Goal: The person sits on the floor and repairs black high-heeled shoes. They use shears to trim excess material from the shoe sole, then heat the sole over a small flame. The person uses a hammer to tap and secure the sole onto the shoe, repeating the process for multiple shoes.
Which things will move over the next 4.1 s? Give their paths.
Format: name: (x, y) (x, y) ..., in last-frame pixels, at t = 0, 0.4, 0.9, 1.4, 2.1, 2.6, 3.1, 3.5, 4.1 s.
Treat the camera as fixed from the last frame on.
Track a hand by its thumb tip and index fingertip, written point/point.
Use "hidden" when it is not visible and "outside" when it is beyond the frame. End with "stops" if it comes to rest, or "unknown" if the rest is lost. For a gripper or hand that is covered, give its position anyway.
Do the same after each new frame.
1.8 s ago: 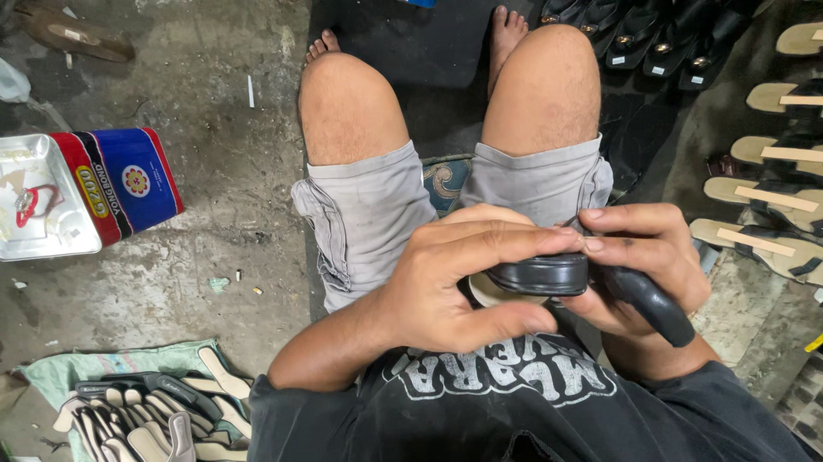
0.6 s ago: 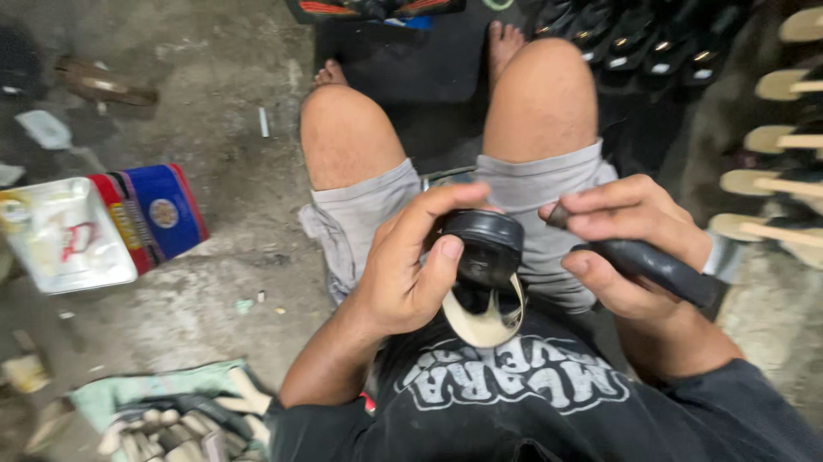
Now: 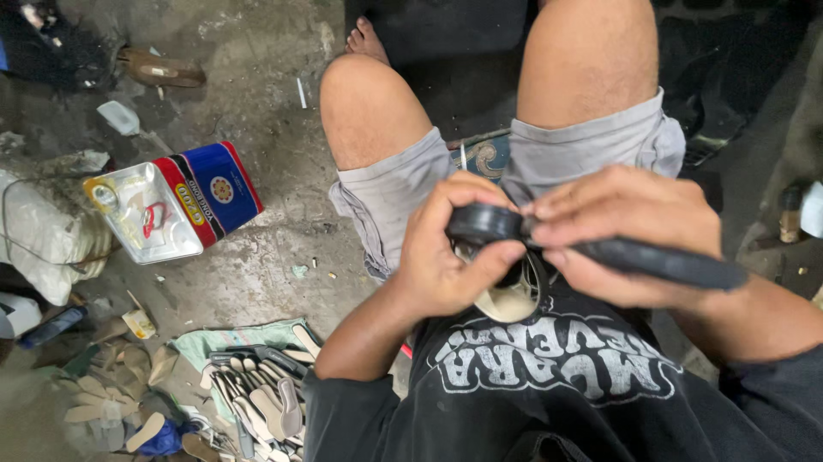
black sandal with buckle: (495, 250) (484, 242) (461, 171) (575, 131) (519, 189) (524, 187) (517, 183) (517, 178) (498, 203)
black-handled trimming tool: (637, 258) (604, 250) (762, 149) (633, 233) (630, 267) (627, 264) (620, 242) (621, 232) (619, 250)
left hand: (523, 251)/(492, 202) (511, 250)/(478, 196) (368, 201)/(338, 171) (529, 228)/(508, 210) (535, 271)/(493, 131) (538, 267)/(498, 138) (530, 245)/(494, 133) (531, 252)/(496, 141) (512, 251)/(478, 125)
right hand: (546, 247)/(546, 225) (537, 247)/(537, 229) (688, 159)/(695, 134) (547, 249)/(564, 194) (575, 267)/(577, 252) (569, 265)/(568, 253) (567, 249)/(564, 234) (561, 245)/(557, 229) (562, 258)/(556, 239)

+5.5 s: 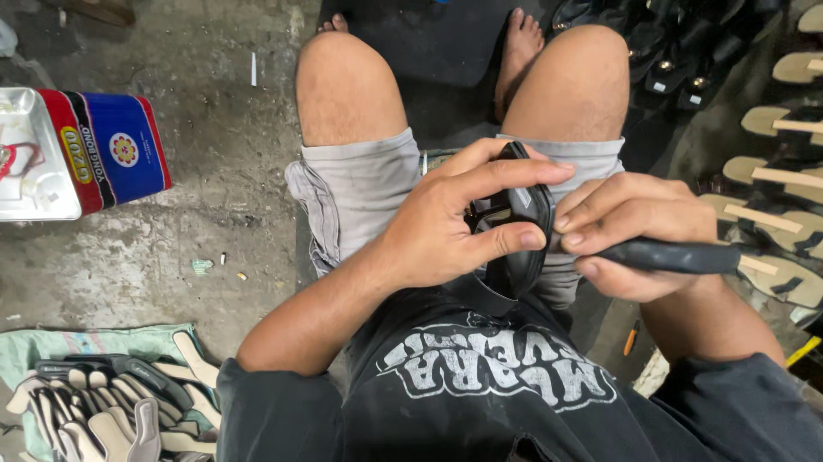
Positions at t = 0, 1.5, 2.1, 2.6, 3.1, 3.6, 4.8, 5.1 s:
black sandal with buckle: (521, 218) (510, 251) (504, 268) (495, 256) (491, 244) (493, 236) (499, 212) (500, 202)
black-handled trimming tool: (653, 254) (618, 283) (612, 291) (608, 315) (611, 310) (592, 282) (573, 316) (596, 284)
left hand: (543, 246)/(555, 177) (522, 282)/(542, 216) (519, 296)/(522, 265) (516, 323)/(516, 306) (514, 317)/(526, 251) (507, 296)/(526, 229) (515, 260)/(487, 137) (509, 279)/(511, 171)
right hand: (581, 257)/(581, 237) (552, 289)/(549, 276) (553, 303)/(551, 290) (550, 332)/(550, 314) (556, 332)/(548, 311) (546, 304)/(537, 290) (519, 307)/(544, 277) (550, 290)/(547, 274)

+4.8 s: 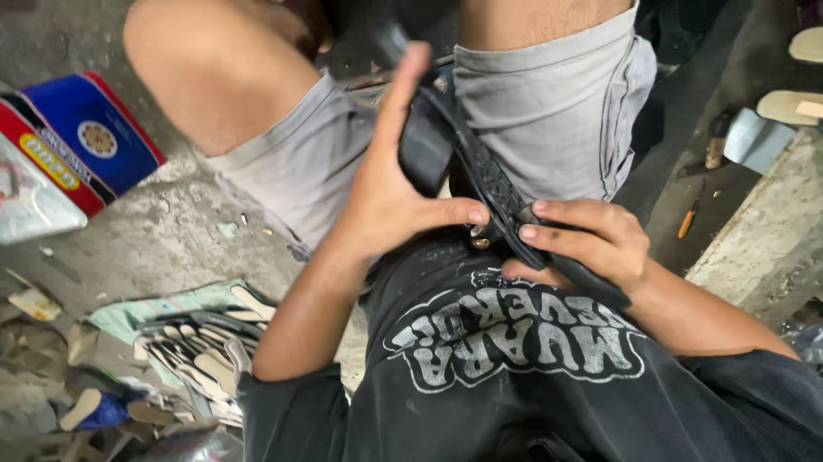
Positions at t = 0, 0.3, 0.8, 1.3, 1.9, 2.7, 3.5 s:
black sandal with buckle: (463, 157) (462, 143) (465, 145) (470, 142) (469, 159) (492, 163) (499, 184)
black-handled trimming tool: (575, 267) (602, 226) (598, 214) (606, 183) (604, 183) (618, 162) (635, 159)
left hand: (486, 221)/(422, 58) (490, 237)/(468, 97) (505, 233)/(481, 98) (501, 222)/(489, 99) (456, 178)/(412, 20) (500, 177)/(483, 26) (490, 168)/(496, 55)
right hand: (511, 261)/(535, 225) (543, 240)/(538, 221) (536, 236)/(531, 223) (531, 208)/(518, 191) (543, 210)/(535, 197) (544, 202)/(534, 185) (556, 188)/(548, 168)

